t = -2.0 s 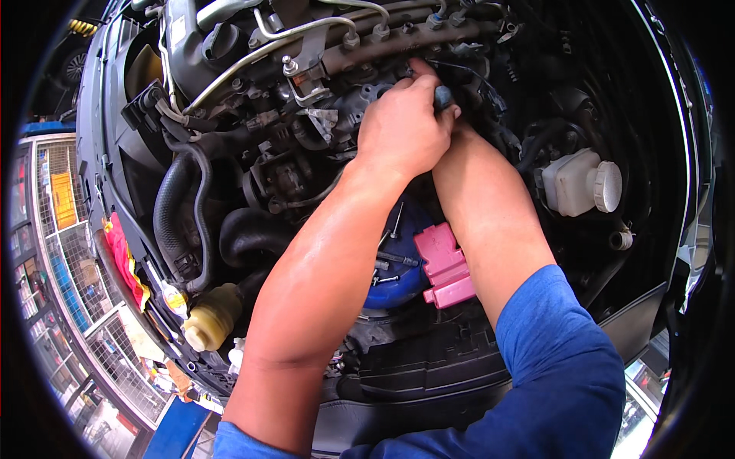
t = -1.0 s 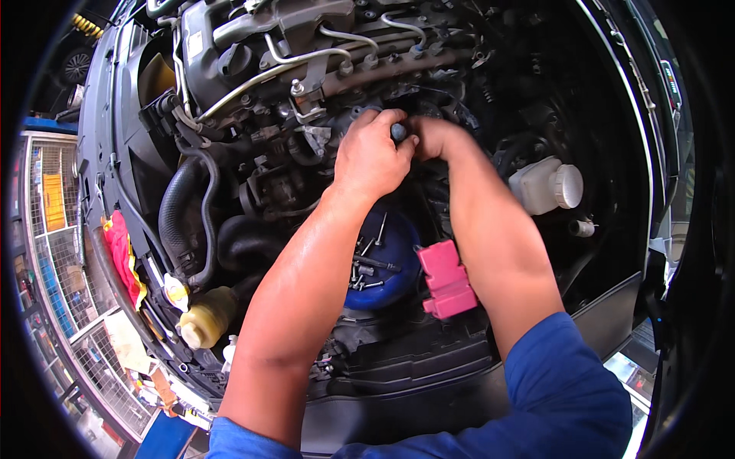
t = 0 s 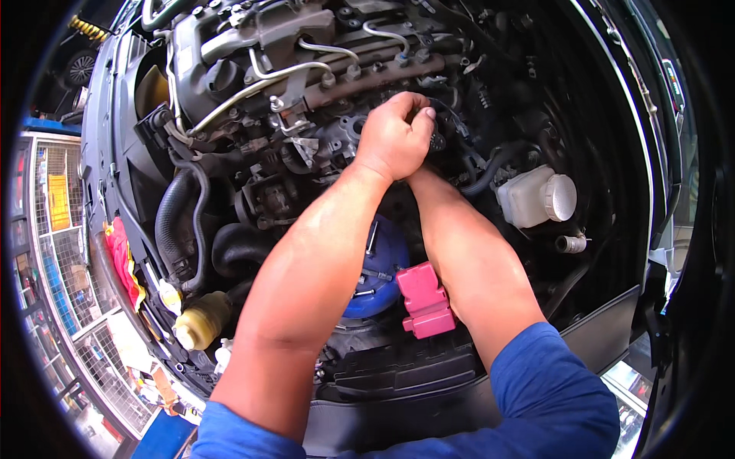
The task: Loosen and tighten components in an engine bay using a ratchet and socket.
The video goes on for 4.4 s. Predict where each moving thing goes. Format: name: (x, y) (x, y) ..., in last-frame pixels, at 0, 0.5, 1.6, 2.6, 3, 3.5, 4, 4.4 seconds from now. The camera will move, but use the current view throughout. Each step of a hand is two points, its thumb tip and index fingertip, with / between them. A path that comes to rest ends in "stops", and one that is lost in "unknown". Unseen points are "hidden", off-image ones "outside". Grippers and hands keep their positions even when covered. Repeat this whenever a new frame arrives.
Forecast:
long metal cheater pipe: (106, 271) (106, 271) (102, 292) (368, 159) (377, 147) (393, 125) (421, 105) (307, 208)
left hand: (436, 112)/(431, 102) (418, 123)/(414, 115) (123, 327)/(123, 317) (317, 162)/(302, 123) (344, 126)/(357, 102) (410, 80)/(425, 68) (472, 68)/(464, 70) (270, 218)/(264, 191)
right hand: (375, 150)/(383, 125) (389, 146)/(399, 123) (385, 157)/(387, 148) (373, 159)/(378, 148) (369, 153)/(373, 143) (362, 154)/(373, 150) (359, 154)/(369, 144) (373, 156)/(382, 150)

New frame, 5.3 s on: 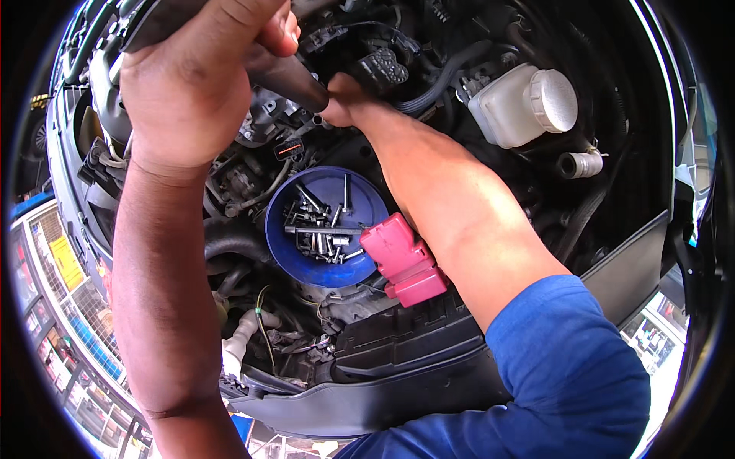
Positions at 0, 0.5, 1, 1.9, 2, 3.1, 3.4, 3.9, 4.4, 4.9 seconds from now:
long metal cheater pipe: (255, 63) (308, 33) (220, 188) (232, 82) (235, 82) (229, 149) (234, 105) (236, 103) (238, 83) (215, 185)
left hand: outside outside (187, 243)/(184, 209) (219, 32)/outside (222, 28)/outside (190, 194)/(179, 123) (170, 94)/(193, 49) (163, 85)/(198, 40) (195, 44)/(239, 7) (180, 219)/(178, 185)
right hand: (302, 105)/(325, 101) (305, 111)/(319, 108) (317, 108)/(324, 94) (314, 107)/(325, 105) (313, 106)/(324, 104) (324, 109)/(332, 101) (311, 108)/(327, 105) (308, 106)/(323, 107) (307, 105)/(324, 105) (325, 106)/(330, 96)

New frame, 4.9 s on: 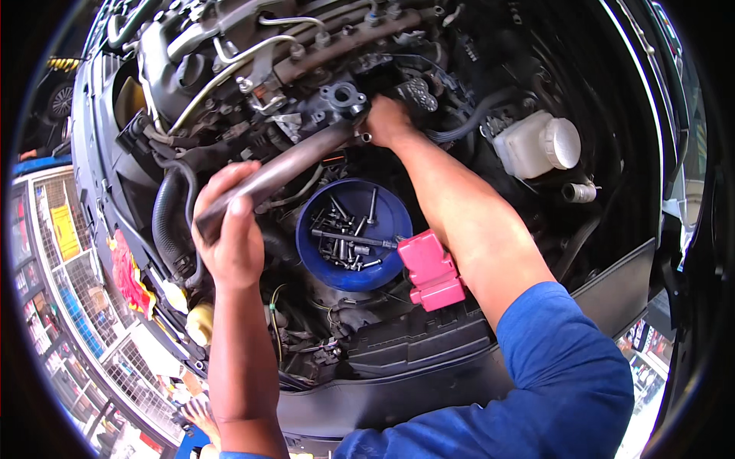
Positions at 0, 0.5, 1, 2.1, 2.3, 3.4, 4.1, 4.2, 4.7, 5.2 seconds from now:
long metal cheater pipe: (279, 172) (281, 185) (345, 110) (359, 94) (351, 85) (291, 83) (267, 162) (259, 159) (237, 111) (189, 253)
ratchet wrench with extension: hidden hidden hidden hidden hidden (392, 103) (377, 118) (378, 120) (384, 117) (341, 173)
left hand: (240, 196)/(239, 165) (234, 221)/(233, 190) (269, 99)/(297, 33) (304, 57)/(345, 32) (322, 42)/(358, 15) (258, 30)/outside (374, 147)/(352, 100) (375, 145)/(361, 108) (370, 119)/(362, 95) (316, 206)/(294, 169)
right hand: (364, 122)/(368, 113) (363, 120)/(373, 109) (347, 121)/(356, 117) (350, 119)/(360, 120) (351, 116)/(362, 119) (394, 94)/(403, 87) (373, 118)/(377, 102) (385, 104)/(380, 101) (379, 69)/(376, 84) (362, 52)/(339, 62)

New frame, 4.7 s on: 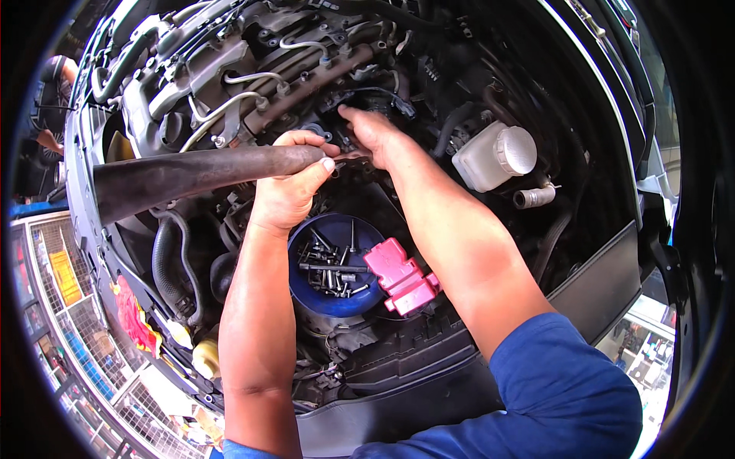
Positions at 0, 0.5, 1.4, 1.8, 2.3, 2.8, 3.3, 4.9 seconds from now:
long metal cheater pipe: (212, 170) (186, 297) (196, 318) (205, 358) (195, 353) (190, 340) (255, 94) (366, 97)
ratchet wrench with extension: (342, 157) (305, 217) (303, 232) (316, 243) (323, 246) (323, 221) hidden hidden
small chrome socket: hidden hidden hidden (330, 143) (302, 149) (301, 136) hidden hidden
left hand: (329, 162)/(320, 140) (288, 249)/(265, 219) (293, 270)/(269, 244) (306, 288)/(288, 275) (304, 294)/(281, 283) (302, 265)/(279, 251) (372, 153)/(364, 125) (371, 36)/(387, 19)
right hand: (337, 108)/(339, 122) (322, 93)/(303, 106) (337, 106)/(336, 108) (317, 125)/(310, 122) (303, 145)/(291, 136) (296, 156)/(299, 129) (346, 158)/(351, 136) (361, 110)/(369, 94)

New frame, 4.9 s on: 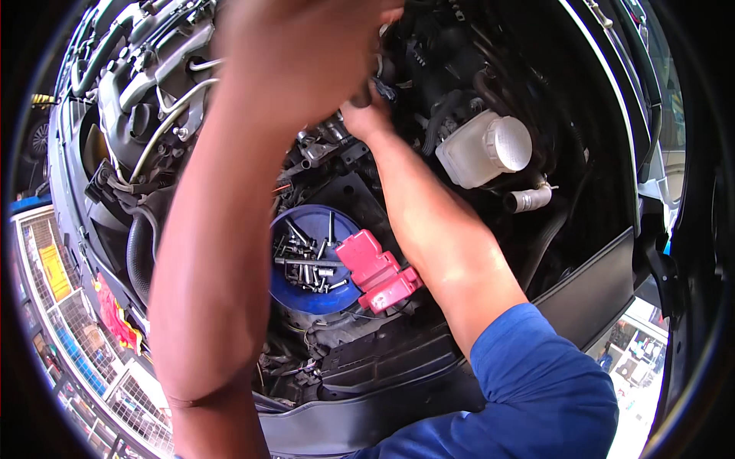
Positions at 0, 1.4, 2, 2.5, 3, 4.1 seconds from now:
long metal cheater pipe: (350, 75) (251, 174) (296, 77) (255, 149) (268, 115) (229, 163)
ratchet wrench with extension: hidden (349, 105) (372, 90) (360, 102) (363, 95) (351, 119)
left hand: (359, 6)/outside (210, 202)/(191, 169) (215, 27)/outside (211, 161)/(199, 124) (179, 113)/(177, 51) (183, 165)/(182, 129)
right hand: (354, 91)/(364, 75) (353, 98)/(363, 78) (350, 89)/(363, 83) (363, 93)/(375, 78) (347, 97)/(352, 82) (351, 115)/(365, 100)

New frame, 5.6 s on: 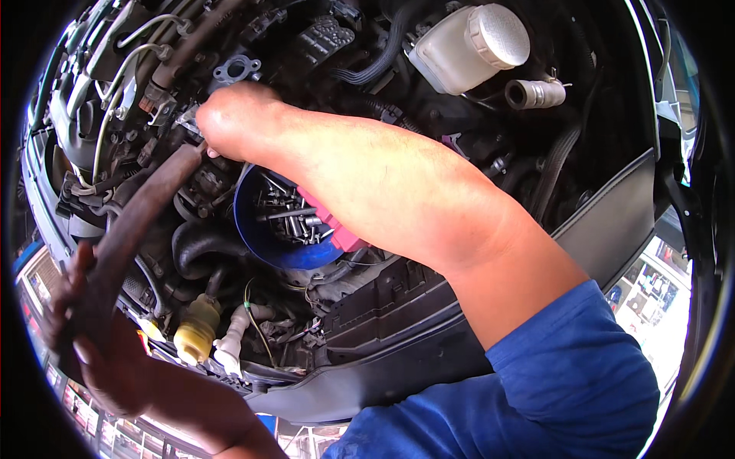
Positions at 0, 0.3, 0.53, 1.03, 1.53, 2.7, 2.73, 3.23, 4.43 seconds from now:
long metal cheater pipe: (130, 229) (148, 264) (126, 240) (124, 229) (106, 201) (92, 216) (92, 217) (82, 193) (96, 214)
ratchet wrench with extension: (202, 147) (194, 165) (196, 155) (193, 154) (193, 140) hidden hidden hidden hidden
left hand: (80, 358)/(62, 297) (125, 356)/(107, 330) (74, 339)/(54, 306) (71, 327)/(58, 298) unknown
right hand: (215, 149)/(222, 137) (219, 143)/(217, 134) (214, 143)/(218, 118) (223, 135)/(225, 126) (225, 134)/(223, 126) (226, 136)/(227, 122) (225, 136)/(225, 122) (234, 138)/(236, 112) (225, 137)/(228, 123)

